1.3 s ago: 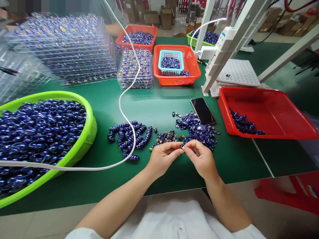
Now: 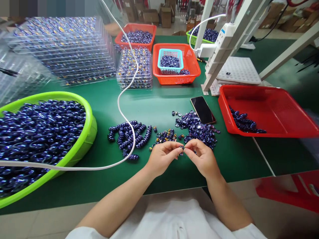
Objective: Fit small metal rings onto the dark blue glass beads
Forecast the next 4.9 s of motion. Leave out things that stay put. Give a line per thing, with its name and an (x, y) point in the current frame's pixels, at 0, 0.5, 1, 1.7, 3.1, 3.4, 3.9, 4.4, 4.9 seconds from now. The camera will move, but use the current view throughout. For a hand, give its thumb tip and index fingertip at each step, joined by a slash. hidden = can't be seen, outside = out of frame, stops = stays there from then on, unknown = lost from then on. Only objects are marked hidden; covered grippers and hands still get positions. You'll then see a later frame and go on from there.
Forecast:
left hand: (183, 150)/(184, 148) (179, 148)/(180, 147) (182, 151)/(182, 146) (183, 151)/(183, 145) (182, 151)/(185, 149) (179, 146)/(180, 143) stops
right hand: (186, 149)/(186, 149) (184, 156)/(175, 158) (188, 153)/(183, 150) (187, 151)/(184, 149) (186, 149)/(184, 150) (197, 149)/(193, 149) (192, 151)/(190, 152) (194, 149)/(189, 144) (194, 150)/(190, 147)

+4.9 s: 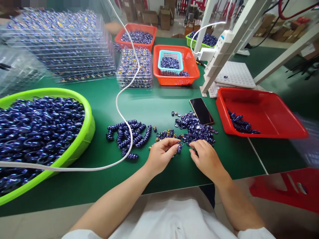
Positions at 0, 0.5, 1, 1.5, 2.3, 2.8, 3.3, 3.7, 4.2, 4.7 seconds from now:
dark blue linked bead piece: (179, 149) (179, 148) (179, 148) (178, 148) (178, 148) (179, 146) (179, 145) (180, 146) (184, 146) (186, 150)
left hand: (179, 146)/(180, 143) (179, 146)/(181, 143) (179, 146)/(180, 143) (178, 144)/(180, 142) (179, 145)/(180, 142) (179, 144)/(180, 142) (180, 145)/(179, 141) (181, 145)/(180, 140) (181, 150)/(184, 142) (182, 152)/(187, 145)
right hand: (193, 149)/(190, 147) (195, 151)/(193, 153) (194, 148)/(192, 150) (194, 149)/(191, 150) (184, 146)/(184, 148) (185, 147)/(184, 146) (183, 148)/(183, 144) (183, 147)/(183, 144) (184, 147)/(184, 143) (186, 148)/(186, 145)

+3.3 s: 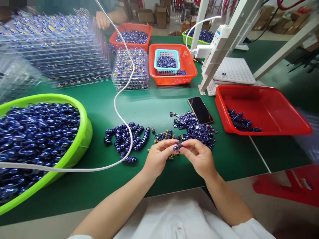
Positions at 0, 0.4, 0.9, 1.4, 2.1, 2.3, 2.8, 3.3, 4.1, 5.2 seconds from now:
dark blue linked bead piece: (177, 147) (179, 148) (182, 148) (184, 152) (184, 153) (184, 155) (182, 151) (179, 150) (178, 154) (170, 169)
left hand: (178, 147)/(178, 143) (179, 147)/(178, 142) (179, 152)/(182, 144) (181, 154)/(185, 148) (180, 156)/(183, 149) (180, 156)/(185, 151) (179, 151)/(182, 147) (178, 148)/(180, 147) (184, 161)/(186, 149) (171, 178)/(165, 172)
right hand: (181, 150)/(182, 146) (181, 149)/(182, 146) (182, 149)/(182, 145) (185, 150)/(184, 147) (185, 153)/(184, 149) (184, 153)/(185, 149) (183, 149)/(179, 143) (182, 150)/(179, 143) (179, 156)/(177, 156) (173, 169)/(165, 159)

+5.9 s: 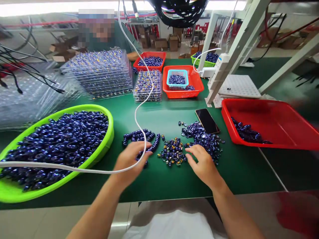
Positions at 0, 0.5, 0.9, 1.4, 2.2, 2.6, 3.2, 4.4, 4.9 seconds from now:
dark blue and gold bead with metal ring: hidden (189, 154) (188, 158) (186, 165) (185, 160) (185, 159) (184, 168) (184, 167) (184, 164)
left hand: (149, 152)/(150, 146) (186, 158)/(188, 150) (188, 160)/(186, 157) (185, 167)/(186, 163) (184, 160)/(183, 157) (182, 160)/(182, 157) (165, 165)/(169, 159) (147, 162)/(151, 163) (151, 165)/(154, 165)
right hand: (188, 154)/(185, 150) (191, 151)/(189, 151) (192, 157)/(187, 151) (187, 168)/(183, 165) (187, 162)/(188, 161) (185, 163)/(183, 155) (189, 167)/(188, 169) (188, 167)/(188, 169) (187, 165)/(189, 167)

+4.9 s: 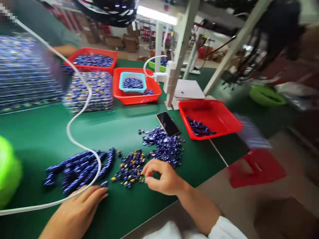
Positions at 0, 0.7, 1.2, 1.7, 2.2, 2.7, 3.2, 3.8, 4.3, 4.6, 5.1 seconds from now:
dark blue and gold bead with metal ring: (144, 179) (147, 175) (139, 177) (147, 171) (145, 173) (149, 169) (149, 170) (150, 170) (147, 170) (143, 174) (147, 169)
left hand: (104, 196)/(110, 192) (145, 168)/(144, 168) (145, 163)/(146, 158) (146, 170)/(145, 163) (145, 168)/(145, 161) (147, 172)/(149, 164) (145, 173)/(152, 164) (149, 174)/(152, 167) (145, 168)/(146, 165) (145, 170)/(144, 169) (145, 171)/(150, 165)
right hand: (147, 179)/(149, 182) (151, 176)/(148, 178) (150, 176)/(145, 179) (153, 170)/(152, 172) (151, 174)/(147, 176) (153, 166)/(154, 168) (152, 169)/(154, 171) (151, 168)/(155, 169) (154, 167)/(153, 167) (150, 173)/(147, 171) (152, 169)/(149, 172)

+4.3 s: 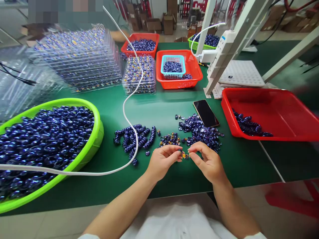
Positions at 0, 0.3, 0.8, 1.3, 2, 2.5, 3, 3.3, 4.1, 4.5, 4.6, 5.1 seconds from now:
left hand: (183, 153)/(183, 150) (182, 154)/(181, 153) (182, 154)/(186, 150) (185, 157)/(186, 155) (181, 153)/(183, 151) (182, 155)/(185, 150) (182, 156)/(186, 151) (184, 156)/(186, 150) (184, 158)/(186, 157) (185, 158)/(186, 155) (183, 156)/(183, 153) (182, 153)/(182, 151)
right hand: (192, 154)/(190, 153) (187, 158)/(185, 156) (188, 155)/(185, 157) (187, 156)/(186, 156) (188, 159)/(182, 156) (188, 157)/(183, 152) (189, 155)/(184, 151) (189, 154)/(187, 153) (188, 156)/(186, 156) (201, 150)/(199, 151) (207, 150)/(204, 150) (204, 159)/(200, 160)

